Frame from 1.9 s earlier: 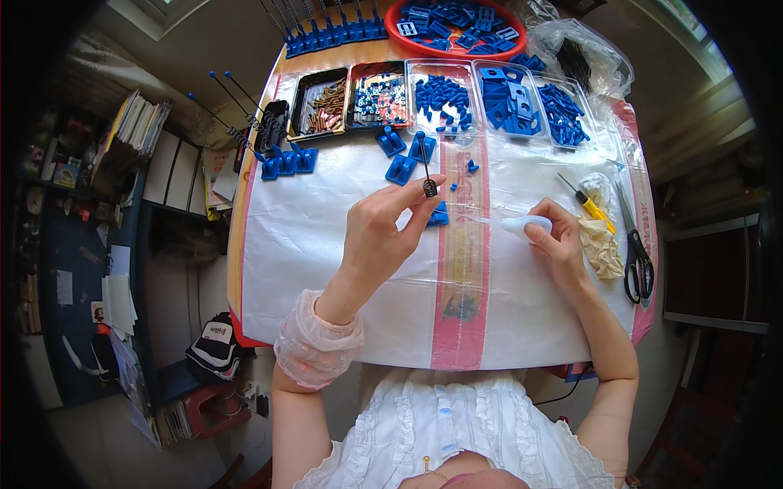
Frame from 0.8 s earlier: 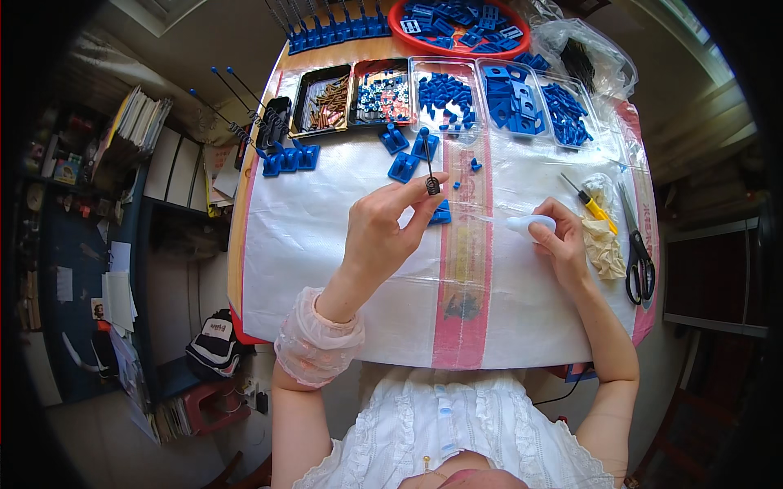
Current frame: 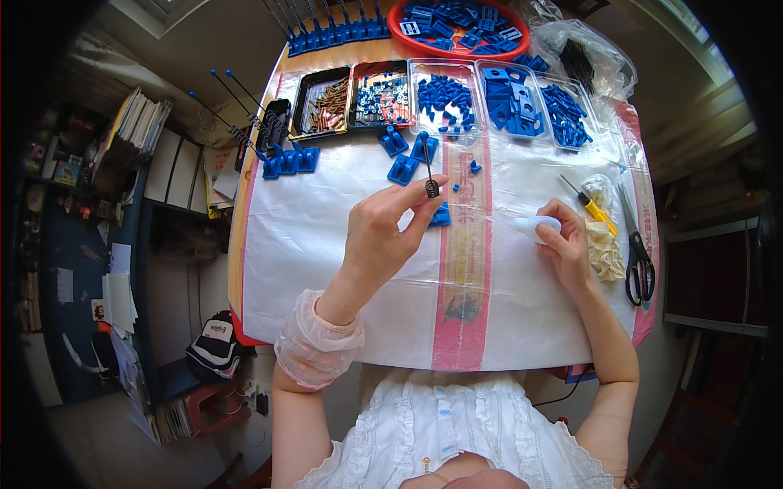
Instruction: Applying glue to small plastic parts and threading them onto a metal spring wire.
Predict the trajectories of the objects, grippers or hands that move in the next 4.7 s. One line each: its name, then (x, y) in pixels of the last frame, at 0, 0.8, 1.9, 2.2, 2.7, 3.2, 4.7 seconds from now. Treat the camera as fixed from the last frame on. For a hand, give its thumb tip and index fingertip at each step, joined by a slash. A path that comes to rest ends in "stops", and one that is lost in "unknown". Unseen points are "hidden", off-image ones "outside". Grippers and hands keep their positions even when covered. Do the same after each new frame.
small white glue bottle: (536, 227) (563, 200) (514, 160) stops
right hand: (538, 226)/(538, 225) (572, 188)/(564, 194) (518, 145)/(517, 150) (512, 150)/(511, 153) stops

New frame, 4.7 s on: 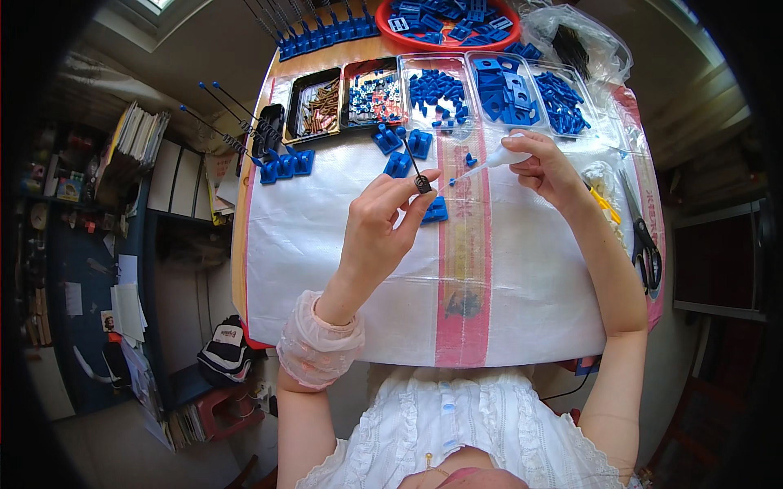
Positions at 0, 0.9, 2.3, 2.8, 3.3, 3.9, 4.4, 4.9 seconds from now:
small white glue bottle: (508, 155) (508, 154) (513, 153) (560, 135) (537, 230) (524, 221) stops
right hand: (505, 140)/(511, 143) (506, 139)/(511, 144) (513, 136)/(513, 140) (565, 116)/(561, 126) (542, 224)/(538, 223) (529, 217)/(526, 220) stops

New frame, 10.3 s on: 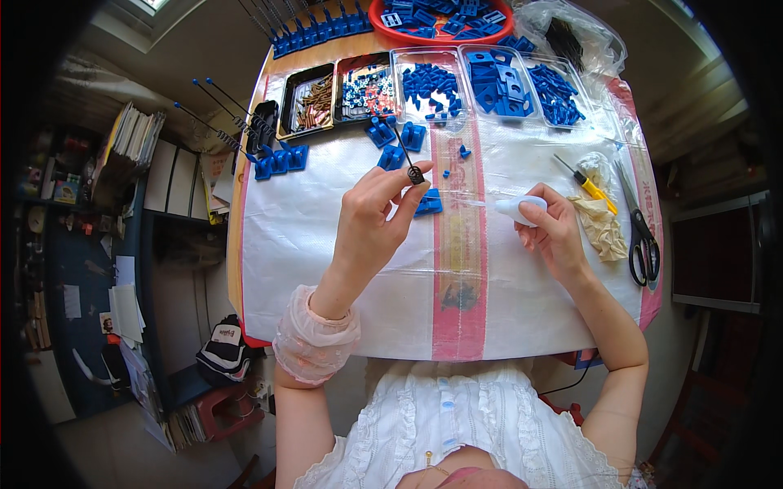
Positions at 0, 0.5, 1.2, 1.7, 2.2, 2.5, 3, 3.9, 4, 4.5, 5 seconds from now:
small white glue bottle: (520, 208) (521, 209) (523, 209) (525, 206) (535, 202) (545, 196) (528, 170) (510, 171) stops
right hand: (523, 203)/(522, 207) (523, 204)/(522, 208) (525, 203)/(525, 207) (528, 200)/(528, 205) (542, 195)/(537, 200) (551, 184)/(545, 189) (530, 156)/(531, 167) (514, 152)/(517, 168) stops

